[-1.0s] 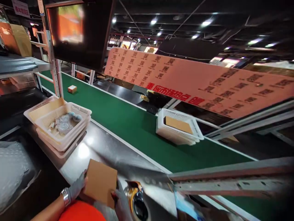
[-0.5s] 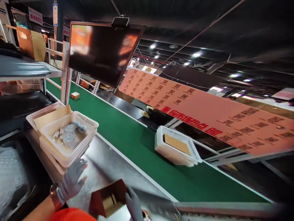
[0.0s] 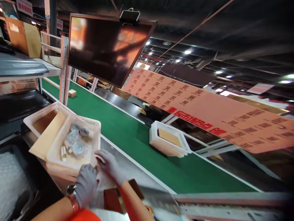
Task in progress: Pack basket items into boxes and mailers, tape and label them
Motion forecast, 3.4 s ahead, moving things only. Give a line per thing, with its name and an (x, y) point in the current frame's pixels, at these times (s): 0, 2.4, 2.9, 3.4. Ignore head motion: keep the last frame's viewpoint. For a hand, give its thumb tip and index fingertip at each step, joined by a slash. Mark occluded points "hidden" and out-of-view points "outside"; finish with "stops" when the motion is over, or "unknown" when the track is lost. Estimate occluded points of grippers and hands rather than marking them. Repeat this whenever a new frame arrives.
stack of white baskets: (64, 174) (77, 179) stops
clear bubble bag: (73, 144) (44, 161) (63, 157) (81, 153)
round blue-lidded jar: (78, 149) (76, 145) (82, 149) (90, 153)
left hand: (100, 182)/(99, 173) (36, 159)/(35, 162) unknown
right hand: (98, 159)/(94, 153) (72, 148)/(77, 143) unknown

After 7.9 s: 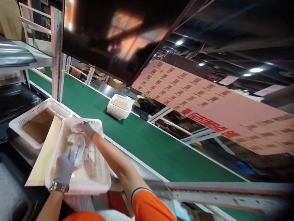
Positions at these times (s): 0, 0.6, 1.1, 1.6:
clear bubble bag: (78, 151) (76, 160) (77, 160) (96, 170)
round white and grey jar: (76, 127) (80, 152) (78, 152) (99, 156)
left hand: (71, 149)/(74, 150) (69, 149)/(70, 147) (67, 148)/(68, 145) (88, 150)/(88, 149)
right hand: (76, 121)/(77, 124) (80, 160)/(77, 154) (82, 160)/(82, 155) (106, 161)/(103, 147)

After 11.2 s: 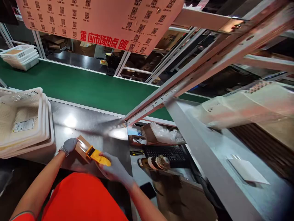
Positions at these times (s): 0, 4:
yellow tape dispenser: (97, 157) (119, 154)
white shipping label: (24, 125) (96, 169)
left hand: (77, 138)/(77, 144) (101, 180)/(97, 174)
right hand: (101, 166)/(98, 156) (104, 196)/(99, 191)

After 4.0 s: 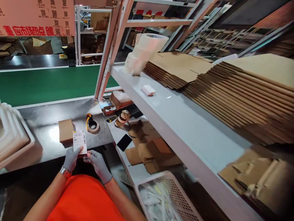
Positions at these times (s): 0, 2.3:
white shipping label: (79, 142) (98, 151)
left hand: (83, 146)/(82, 145) (94, 150)/(93, 151)
right hand: (86, 153)/(85, 154) (98, 152)/(96, 152)

